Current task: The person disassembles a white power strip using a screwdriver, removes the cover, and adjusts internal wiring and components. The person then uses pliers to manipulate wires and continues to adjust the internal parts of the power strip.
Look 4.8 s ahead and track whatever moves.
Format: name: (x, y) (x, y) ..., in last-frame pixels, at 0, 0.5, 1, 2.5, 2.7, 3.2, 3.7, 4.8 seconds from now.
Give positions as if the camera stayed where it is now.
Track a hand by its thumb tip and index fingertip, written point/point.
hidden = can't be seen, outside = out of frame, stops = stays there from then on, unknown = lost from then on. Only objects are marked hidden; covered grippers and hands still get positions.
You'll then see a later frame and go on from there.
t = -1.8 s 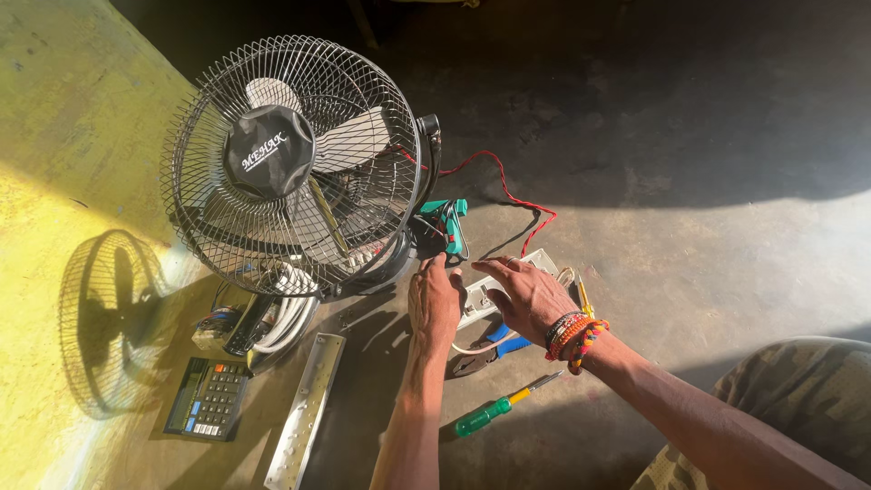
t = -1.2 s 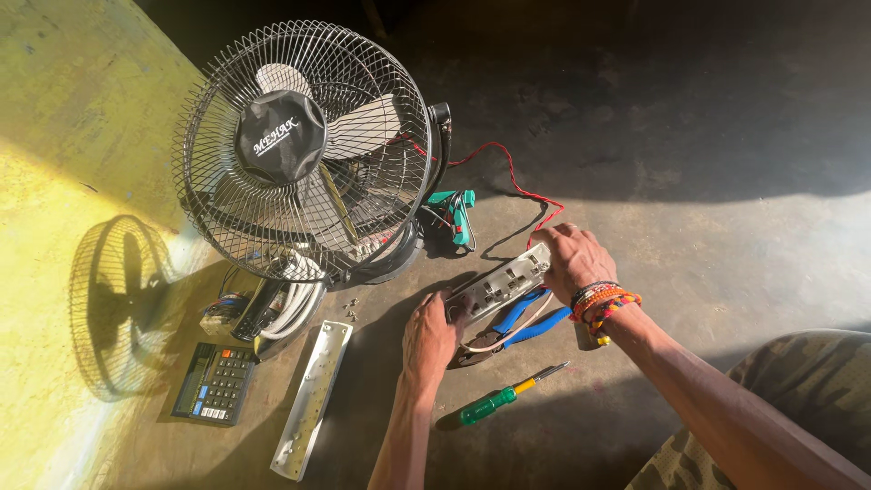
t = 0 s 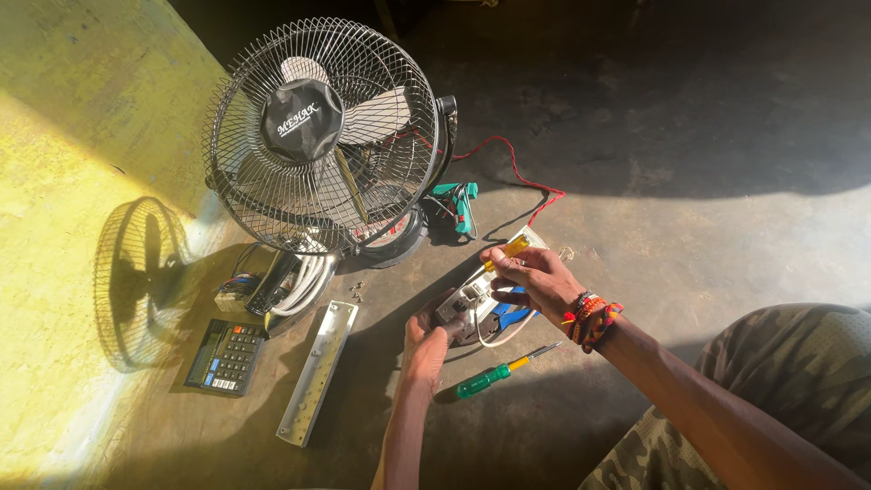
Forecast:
white power strip: (487, 284) (490, 262) (501, 257) (497, 264) stops
left hand: (463, 318)/(453, 292) (456, 287)/(451, 266) (470, 280)/(463, 256) (449, 281)/(449, 268) (445, 278)/(452, 268) (440, 278)/(451, 274) (443, 281)/(451, 273) (465, 296)/(454, 274)
right hand: (495, 259)/(484, 260) (509, 250)/(493, 256) (516, 247)/(499, 262) (492, 277)/(508, 275) (495, 276)/(504, 287) (493, 275)/(504, 288) (491, 279)/(506, 278) (490, 280)/(505, 279)

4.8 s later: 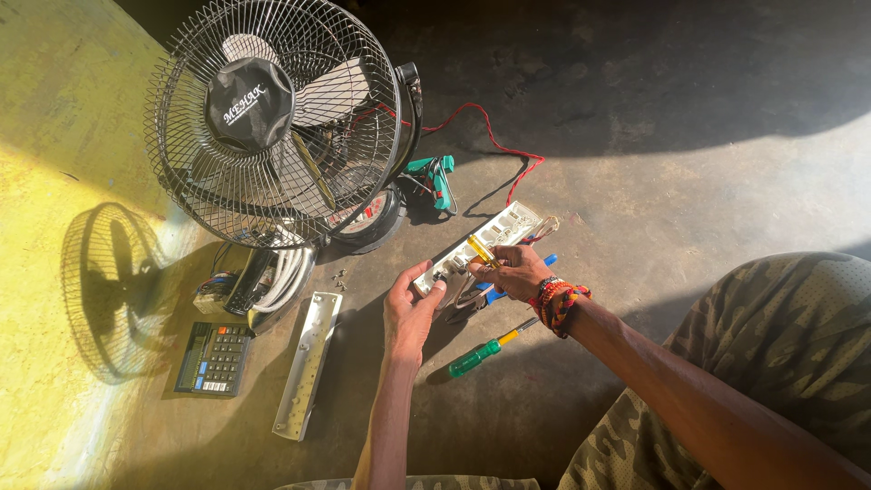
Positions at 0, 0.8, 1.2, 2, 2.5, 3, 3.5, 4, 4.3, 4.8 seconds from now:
yellow-handled screwdriver: (483, 252) (483, 255) (483, 255) (475, 263) (474, 267) (489, 247) (492, 267) (492, 263) (493, 263) (466, 276)
left hand: (442, 285)/(430, 264) (433, 271)/(423, 277) (428, 269)/(431, 280) (455, 271)/(448, 257) (453, 272)/(443, 275) (446, 256)/(440, 274) (423, 277)/(420, 285) (423, 301)/(420, 301) (417, 301)/(416, 304) (426, 294)/(421, 301)
right hand: (468, 266)/(485, 262) (467, 269)/(491, 255) (467, 270)/(489, 259) (464, 278)/(471, 271) (460, 280)/(468, 270) (474, 255)/(486, 249) (490, 278)/(487, 255) (489, 276)/(489, 257) (491, 275)/(490, 257) (453, 286)/(456, 267)

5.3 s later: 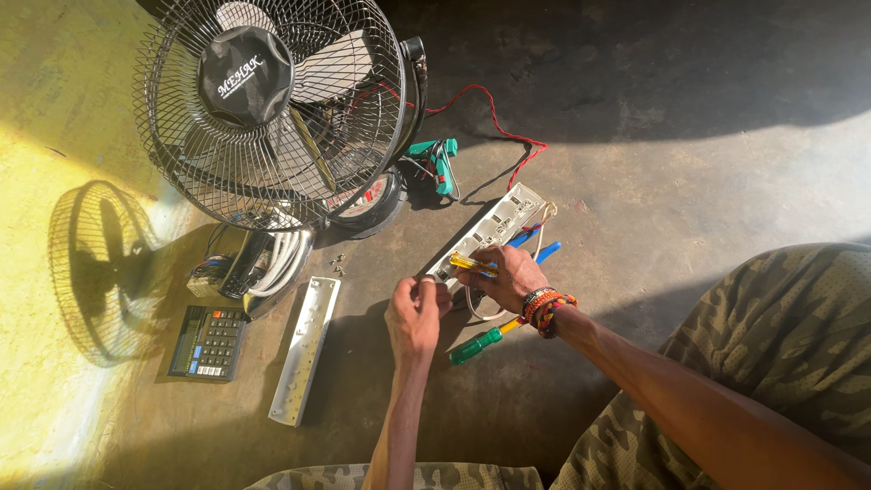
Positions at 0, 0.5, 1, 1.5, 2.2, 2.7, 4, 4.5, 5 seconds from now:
yellow-handled screwdriver: (472, 265) (473, 267) (474, 263) (471, 270) (473, 263) (470, 265) (467, 261) (466, 252) (476, 298)
left hand: (428, 275)/(431, 277) (448, 280)/(442, 273) (448, 283)/(441, 270) (446, 286)/(440, 280) (426, 279)/(426, 271) (440, 281)/(436, 275) (453, 282)/(447, 272) (459, 266)/(447, 264) (443, 278)/(435, 276)
right hand: (459, 281)/(472, 261) (462, 281)/(473, 264) (463, 279)/(472, 264) (463, 283)/(472, 269) (463, 276)/(475, 264) (458, 278)/(469, 266) (472, 279)/(472, 264) (477, 277)/(473, 258) (474, 304)/(480, 287)

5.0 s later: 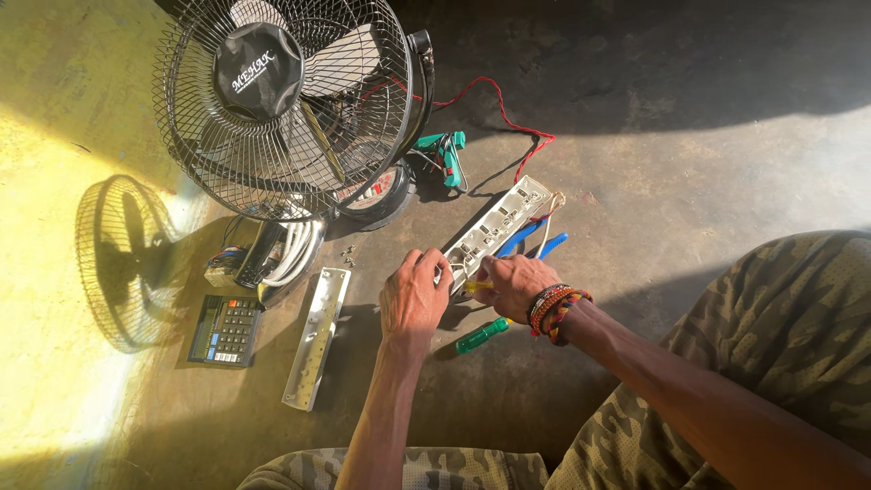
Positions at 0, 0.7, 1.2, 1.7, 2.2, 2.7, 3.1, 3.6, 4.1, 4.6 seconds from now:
yellow-handled screwdriver: (480, 287) (477, 329) stops
left hand: (447, 268)/(439, 266) (452, 272)/(448, 266) (458, 276)/(450, 265) (453, 273)/(449, 267) (389, 283)/(385, 289) (455, 256)/(454, 247) (455, 248)/(445, 254) (456, 261)/(450, 254) (452, 245)/(444, 258) (455, 256)/(448, 253)
right hand: (478, 294)/(485, 277) (472, 269)/(472, 263) (483, 267)/(470, 261) (485, 264)/(475, 266) (458, 266)/(448, 262) (466, 261)/(466, 253) stops

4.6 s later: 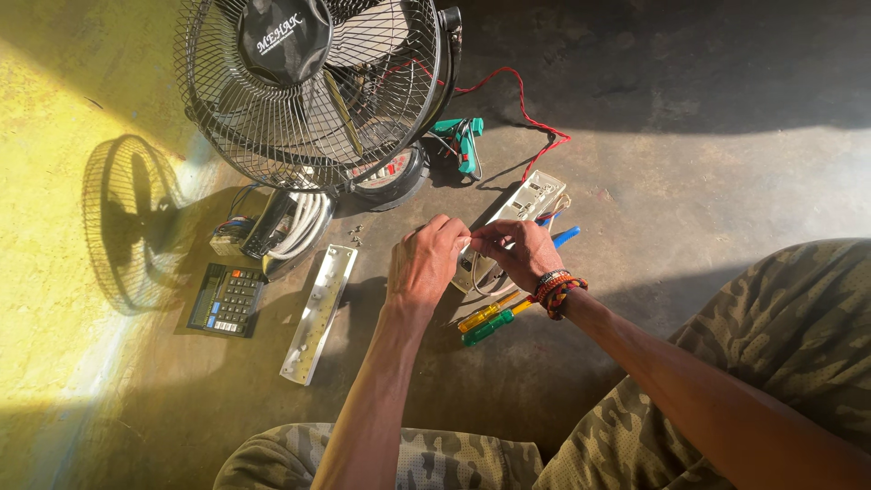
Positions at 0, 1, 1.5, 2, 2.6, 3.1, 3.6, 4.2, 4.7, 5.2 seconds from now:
white power strip: (510, 229) (510, 229) (504, 216) (512, 209) (514, 208) stops
left hand: (468, 238)/(461, 235) (460, 236)/(452, 238) (469, 274)/(440, 235) (474, 263)/(448, 224) (473, 262)/(451, 224) (470, 262)/(451, 223) (477, 263)/(454, 221) (478, 262)/(456, 220) (469, 265)/(455, 224) (476, 264)/(455, 223)
right hand: (473, 244)/(476, 239) (473, 245)/(476, 238) (477, 248)/(482, 241) (484, 239)/(497, 233) stops

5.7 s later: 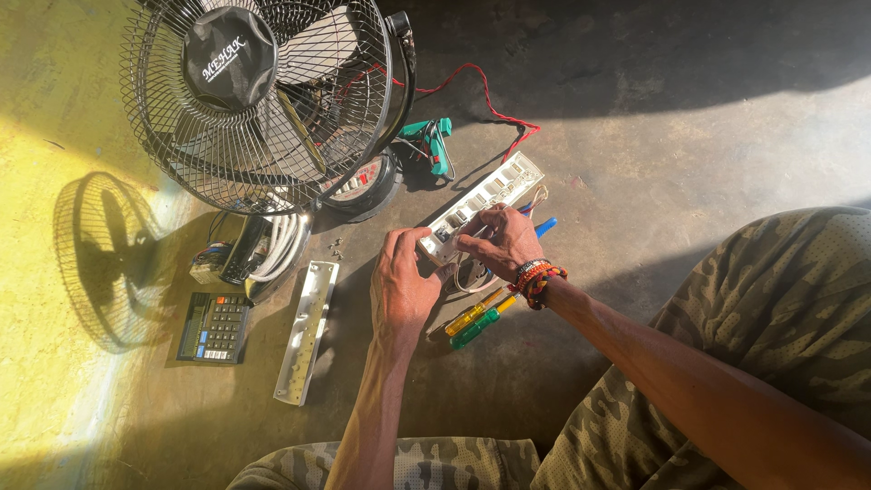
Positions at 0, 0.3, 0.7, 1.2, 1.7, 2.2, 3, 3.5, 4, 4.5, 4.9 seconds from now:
yellow-handled screwdriver: (468, 317) (468, 317) (468, 317) (468, 317) (468, 317) (468, 317) (462, 323) (441, 306) (480, 177) (472, 193) (468, 193)
left hand: (447, 272)/(427, 232) (450, 270)/(427, 231) (448, 269)/(428, 229) (433, 267)/(425, 228) (452, 269)/(431, 224) (442, 247)/(439, 230) (437, 249)/(433, 241) (430, 258)/(433, 239) stops
right hand: (458, 243)/(469, 235) (458, 245)/(462, 234) (453, 241)/(461, 234) (450, 240)/(459, 240) (452, 242)/(458, 233) (457, 242)/(460, 236) (462, 300)/(467, 301) (455, 300)/(452, 296) (481, 187)/(478, 188) (465, 206)/(466, 200) (464, 210)/(468, 201)

